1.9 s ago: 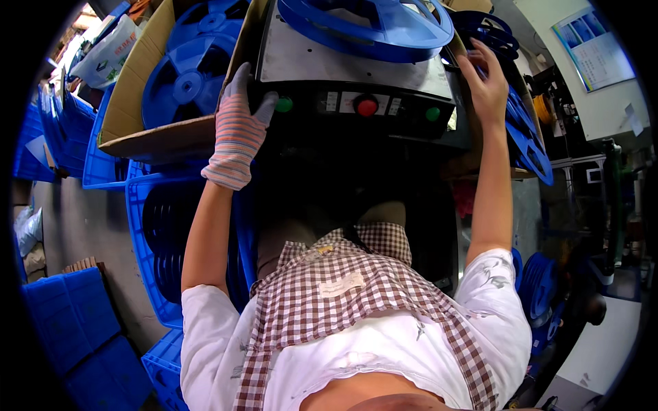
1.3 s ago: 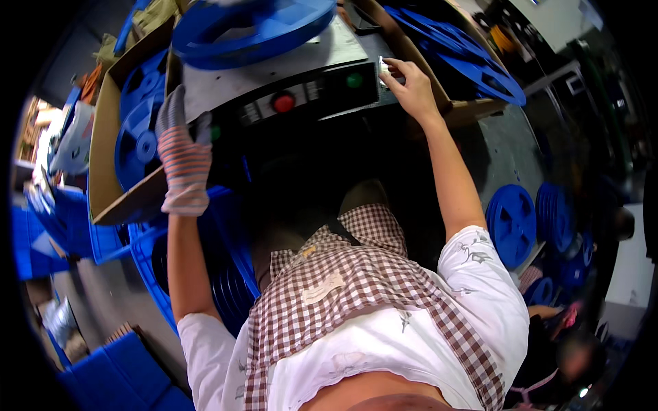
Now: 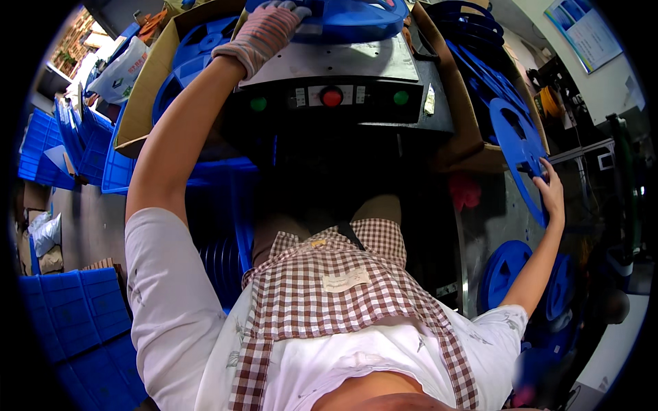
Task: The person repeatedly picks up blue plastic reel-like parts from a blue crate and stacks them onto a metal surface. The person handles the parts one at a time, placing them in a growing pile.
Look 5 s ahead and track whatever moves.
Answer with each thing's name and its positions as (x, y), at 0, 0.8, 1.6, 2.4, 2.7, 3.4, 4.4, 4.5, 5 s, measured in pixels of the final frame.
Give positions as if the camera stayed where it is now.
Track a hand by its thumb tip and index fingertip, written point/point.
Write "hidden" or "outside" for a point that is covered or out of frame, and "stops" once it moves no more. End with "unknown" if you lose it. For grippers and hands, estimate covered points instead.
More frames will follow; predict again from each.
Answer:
blue assembled plastic reel: (327, 10) (177, 217) hidden hidden hidden hidden hidden hidden hidden
blue plastic reel half: (521, 162) (519, 155) (506, 152) (507, 158) (431, 130) (393, 183) (307, 160) (299, 158) (288, 162)
blue plastic reel half: (185, 90) (185, 90) (185, 90) (189, 89) (135, 56) (376, 175) (252, 151) (249, 150) (248, 164)
left hand: (291, 21)/(300, 11) (144, 219)/(140, 204) (145, 182)/(139, 168) (177, 97)/(168, 87) (138, 86)/(129, 68) (338, 188)/(353, 155) (288, 176)/(272, 144) (287, 171)/(274, 140) (287, 167)/(279, 141)
right hand: (537, 176)/(541, 158) (533, 205)/(498, 149) (518, 207)/(489, 156) (495, 212)/(491, 173) (434, 163)/(460, 123) (412, 174)/(388, 152) (321, 167)/(326, 122) (314, 165)/(320, 121) (314, 170)/(323, 123)

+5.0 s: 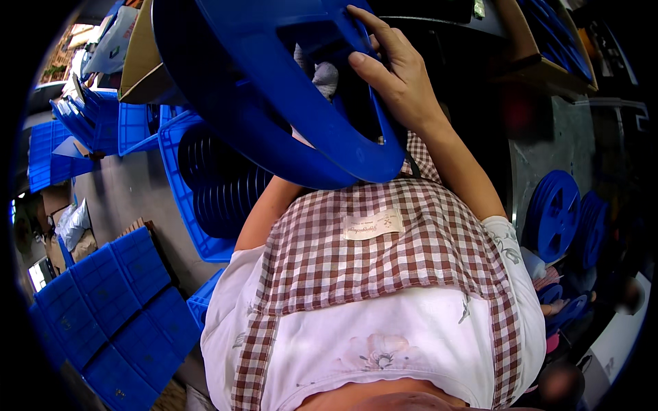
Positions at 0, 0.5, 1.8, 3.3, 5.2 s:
blue plastic reel half: (314, 46) (337, 46) outside outside (229, 160)
blue plastic reel half: (262, 67) (268, 61) outside outside (238, 160)
blue plastic reel half: hidden hidden hidden (570, 42) (535, 74)
left hand: (314, 63)/(300, 39) (333, 73)/(312, 42) outside outside (181, 175)/(176, 163)

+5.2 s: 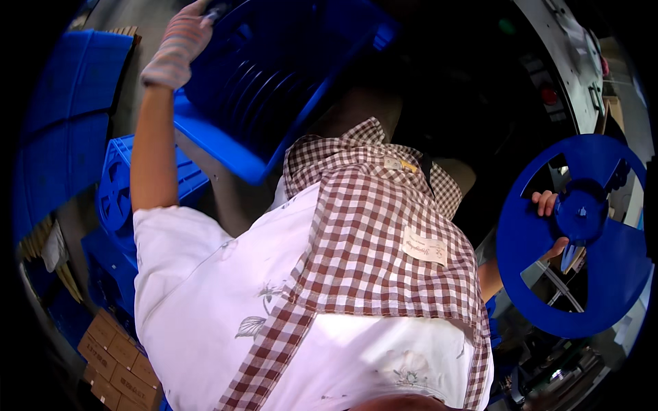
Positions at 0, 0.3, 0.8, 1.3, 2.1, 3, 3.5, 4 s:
blue plastic reel half: (579, 221) (574, 227) (586, 222) (598, 294) (602, 158) (582, 150) (594, 60) (593, 36)
blue plastic reel half: hidden hidden hidden outside outside (555, 84) (582, 58) (582, 37)
left hand: (190, 17)/(196, 1) (212, 8)/outside unknown
right hand: (569, 256)/(567, 205) (562, 248)/(558, 198) (565, 261)/(571, 209) (577, 327)/(586, 276) (599, 156)/(603, 106) (590, 176)/(600, 126) (606, 79)/(613, 67) unknown

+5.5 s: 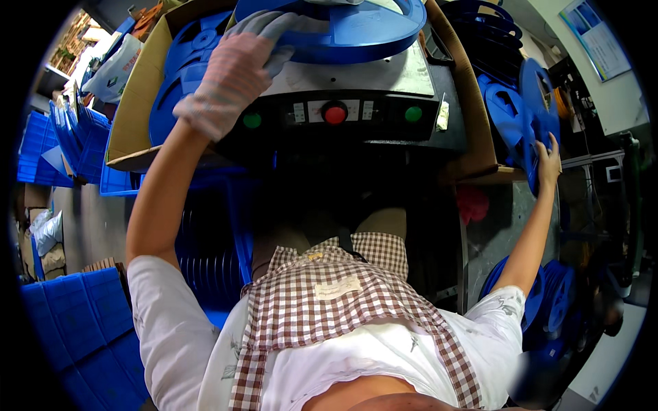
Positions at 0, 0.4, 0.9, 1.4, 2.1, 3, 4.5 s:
blue plastic reel half: (331, 12) (333, 18) (234, 149) (200, 224) (183, 225) hidden hidden
blue plastic reel half: (331, 29) (334, 32) (241, 156) (208, 225) (191, 226) hidden hidden
blue plastic reel half: (538, 121) (538, 228) (507, 230) (477, 196) (469, 204) (488, 187) (212, 280)
blue plastic reel half: (183, 101) (183, 101) (183, 101) (183, 101) (183, 101) (183, 101) (206, 181)
left hand: (268, 47)/(280, 23) (298, 31)/(306, 24) (102, 149)/(104, 128) (176, 217)/(177, 213) (158, 221)/(151, 209) (162, 140)/(156, 120) (242, 201)/(233, 149)
right hand: (539, 141)/(548, 132) (526, 254)/(518, 228) (492, 266)/(477, 230) (470, 254)/(445, 212) (462, 265)/(441, 213) (454, 277)/(451, 181) (269, 200)/(277, 130)

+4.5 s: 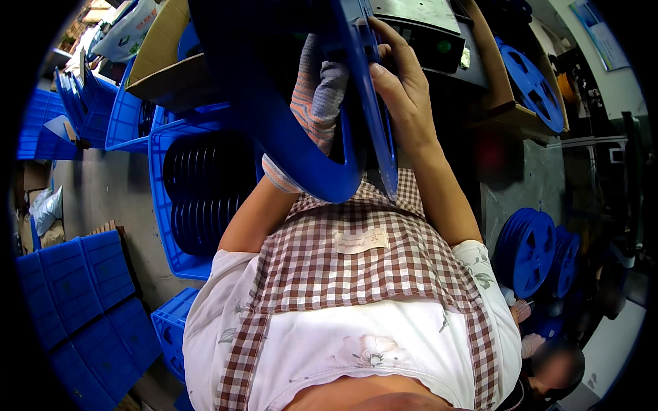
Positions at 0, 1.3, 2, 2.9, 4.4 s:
blue plastic reel half: (368, 67) (406, 45) (319, 37) outside outside
blue plastic reel half: (283, 67) (331, 63) (288, 58) outside outside
blue plastic reel half: (529, 84) (529, 84) (529, 84) (529, 84) (573, 98)
left hand: (331, 79)/(320, 40) (349, 85)/(321, 35) (340, 92)/(331, 52) outside outside
right hand: (369, 72)/(371, 27) (369, 64)/(372, 24) (373, 74)/(382, 6) outside (568, 111)/(571, 108)

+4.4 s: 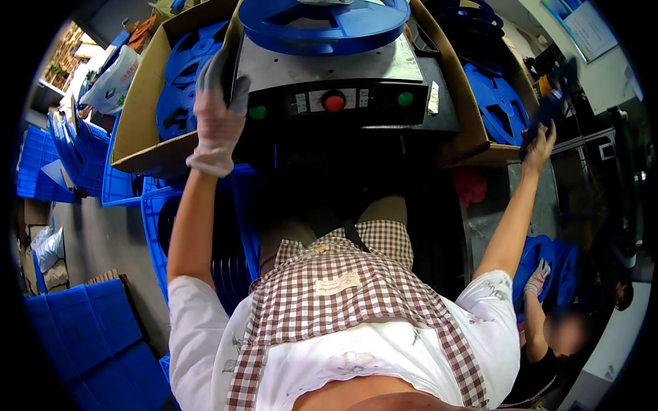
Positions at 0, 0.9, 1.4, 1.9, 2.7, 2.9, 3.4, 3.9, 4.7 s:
blue plastic reel half: (324, 10) (231, 41) (189, 246) (205, 238) hidden hidden hidden hidden hidden
blue plastic reel half: (324, 25) (232, 47) (197, 246) (212, 238) hidden hidden hidden hidden hidden
blue plastic reel half: (548, 108) (539, 200) (533, 157) (524, 148) (576, 187) (582, 201) (503, 116) (343, 173) (384, 151)
blue plastic reel half: (188, 101) hidden hidden hidden (197, 108) (194, 118) (151, 101) (244, 136) (290, 131)
left hand: (242, 77)/(224, 49) (183, 46)/(185, 31) (147, 253)/(144, 239) (181, 230)/(175, 221) (171, 115)/(181, 85) (172, 119)/(183, 89) (149, 110)/(149, 80) (296, 179)/(260, 122) (319, 192)/(293, 133)
right hand: (543, 126)/(546, 120) (533, 240)/(516, 204) (522, 195)/(480, 154) (521, 189)/(477, 147) (569, 225)/(536, 171) (579, 228)/(541, 183) (492, 158)/(470, 123) (328, 182)/(330, 100) (347, 173)/(348, 98)

